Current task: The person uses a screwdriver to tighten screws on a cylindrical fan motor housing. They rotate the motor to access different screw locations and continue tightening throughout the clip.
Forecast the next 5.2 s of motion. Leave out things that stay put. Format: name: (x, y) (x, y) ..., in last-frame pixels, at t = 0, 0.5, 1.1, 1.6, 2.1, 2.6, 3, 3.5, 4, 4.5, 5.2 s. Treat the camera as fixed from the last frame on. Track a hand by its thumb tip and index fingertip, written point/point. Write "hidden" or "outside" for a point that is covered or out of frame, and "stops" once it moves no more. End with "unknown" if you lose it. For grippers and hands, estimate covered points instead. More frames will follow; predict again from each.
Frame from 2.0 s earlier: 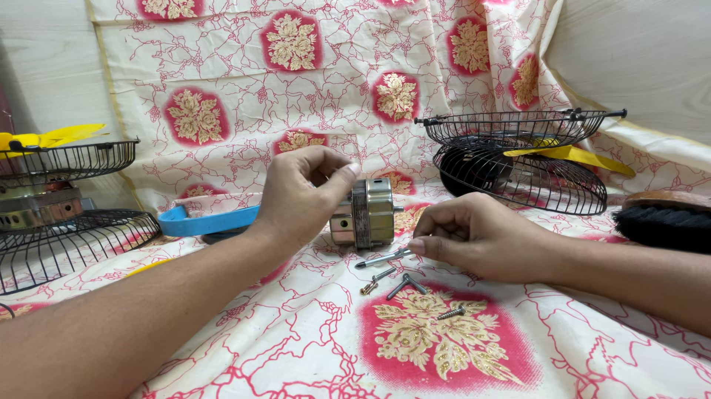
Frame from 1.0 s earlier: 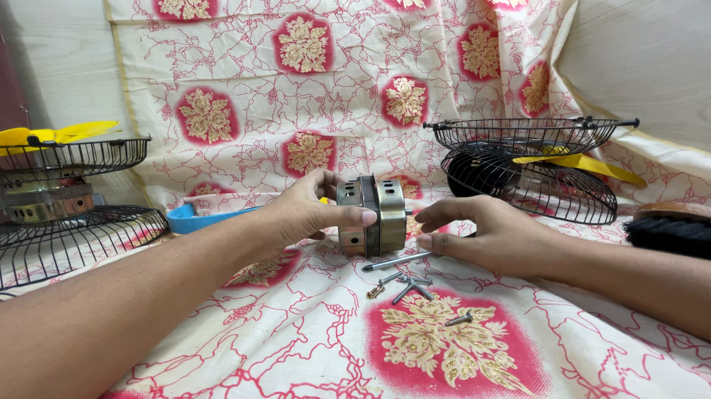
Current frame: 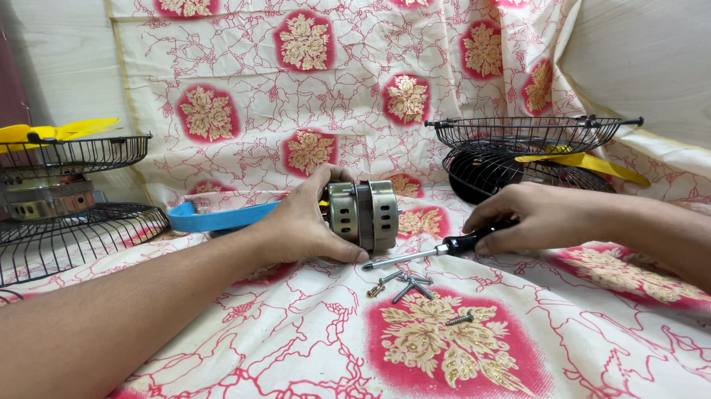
black-handled screwdriver: (450, 246) (462, 198) (464, 196) (463, 194) (460, 194) (459, 197) (459, 195) (462, 191) (463, 194) (464, 186) (460, 185)
left hand: (361, 260)/(352, 185) (360, 217)/(358, 193) (362, 208)/(346, 181) (342, 206)/(340, 184) (337, 199)/(342, 192) (334, 199)/(340, 193) (336, 201)/(344, 195) (337, 197)/(344, 193) (337, 197)/(341, 194) (339, 192)/(342, 191) (339, 191)/(344, 191)
right hand: (475, 253)/(465, 231) (496, 214)/(488, 196) (507, 205)/(495, 186) (513, 197)/(498, 188) (514, 191)/(504, 185) (513, 191)/(498, 190) (507, 208)/(501, 190) (519, 190)/(503, 183) (519, 197)/(506, 188) (532, 176)/(512, 174) (518, 166)/(511, 159)

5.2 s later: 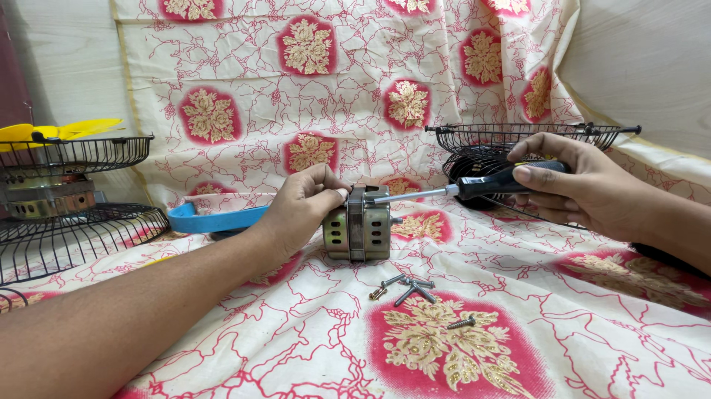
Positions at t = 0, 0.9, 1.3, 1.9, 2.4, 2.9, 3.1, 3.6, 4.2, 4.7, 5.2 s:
right hand: (522, 171)/(515, 164) (529, 179)/(518, 162) (525, 195)/(518, 166) (529, 167)/(512, 163) (531, 179)/(514, 155) (526, 192)/(513, 158) (531, 159)/(510, 178) (530, 167)/(517, 159) (531, 161)/(510, 174) (535, 152)/(506, 172) (526, 174)/(512, 162)

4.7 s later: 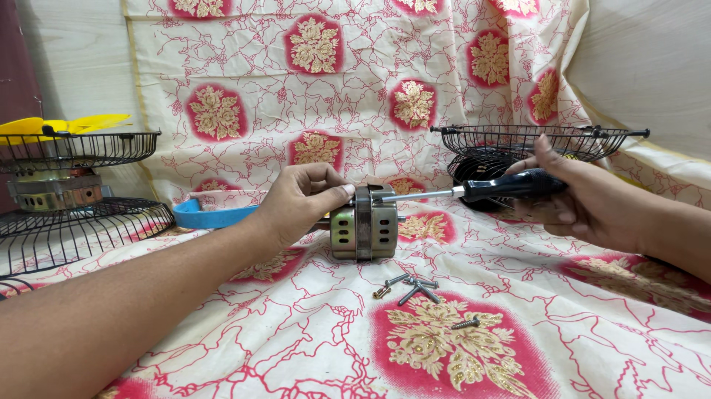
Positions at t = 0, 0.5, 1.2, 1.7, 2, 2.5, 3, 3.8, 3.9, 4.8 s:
right hand: (540, 153)/(510, 173) (530, 175)/(516, 163) (527, 161)/(526, 168) (532, 159)/(520, 172) (541, 152)/(520, 171) (534, 151)/(516, 171) (540, 155)/(518, 175) (542, 167)/(529, 148) (542, 171)/(520, 156) (545, 170)/(524, 153)

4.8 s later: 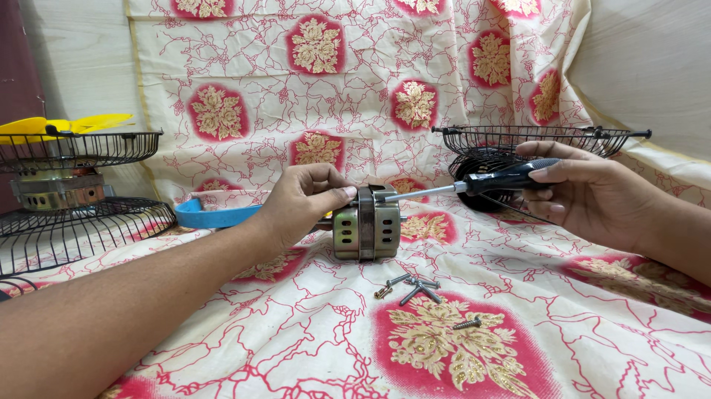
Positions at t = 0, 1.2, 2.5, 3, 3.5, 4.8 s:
right hand: (547, 170)/(526, 153) (535, 154)/(506, 171) (536, 171)/(515, 165) (535, 185)/(512, 187) (541, 183)/(516, 171) (542, 179)/(523, 172)

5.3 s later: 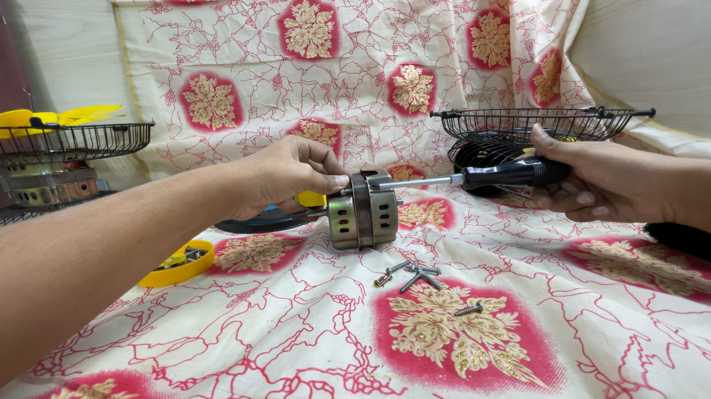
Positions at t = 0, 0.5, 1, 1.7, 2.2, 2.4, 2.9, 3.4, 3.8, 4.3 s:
right hand: (537, 133)/(516, 163) (533, 131)/(505, 160) (534, 148)/(509, 171) (545, 170)/(519, 149) (536, 162)/(510, 151) (558, 152)/(529, 162) (545, 158)/(524, 150) (546, 170)/(532, 152) (546, 174)/(528, 153) (557, 147)/(527, 164)

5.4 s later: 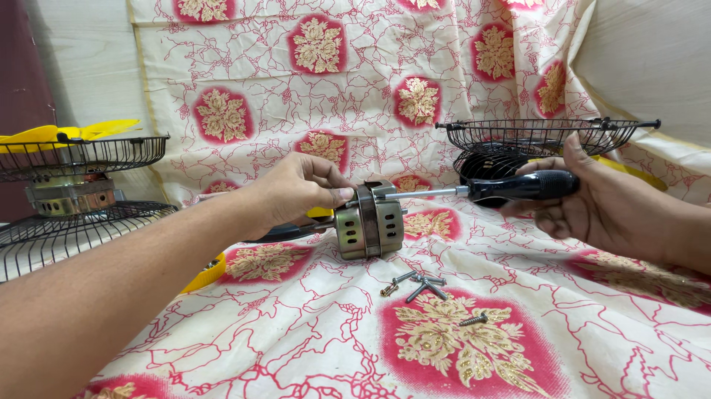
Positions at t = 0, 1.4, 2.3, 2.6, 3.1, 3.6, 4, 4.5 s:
black-handled screwdriver: (477, 190) (475, 197) (478, 201) (477, 202) (497, 196) (548, 202) (478, 206) (460, 202)
right hand: (565, 146)/(518, 177) (541, 208)/(532, 186) (535, 192)/(519, 194) (531, 192)/(515, 194) (553, 169)/(545, 169) (472, 192)/(464, 189) (394, 203)/(411, 199) (386, 196)/(392, 193)

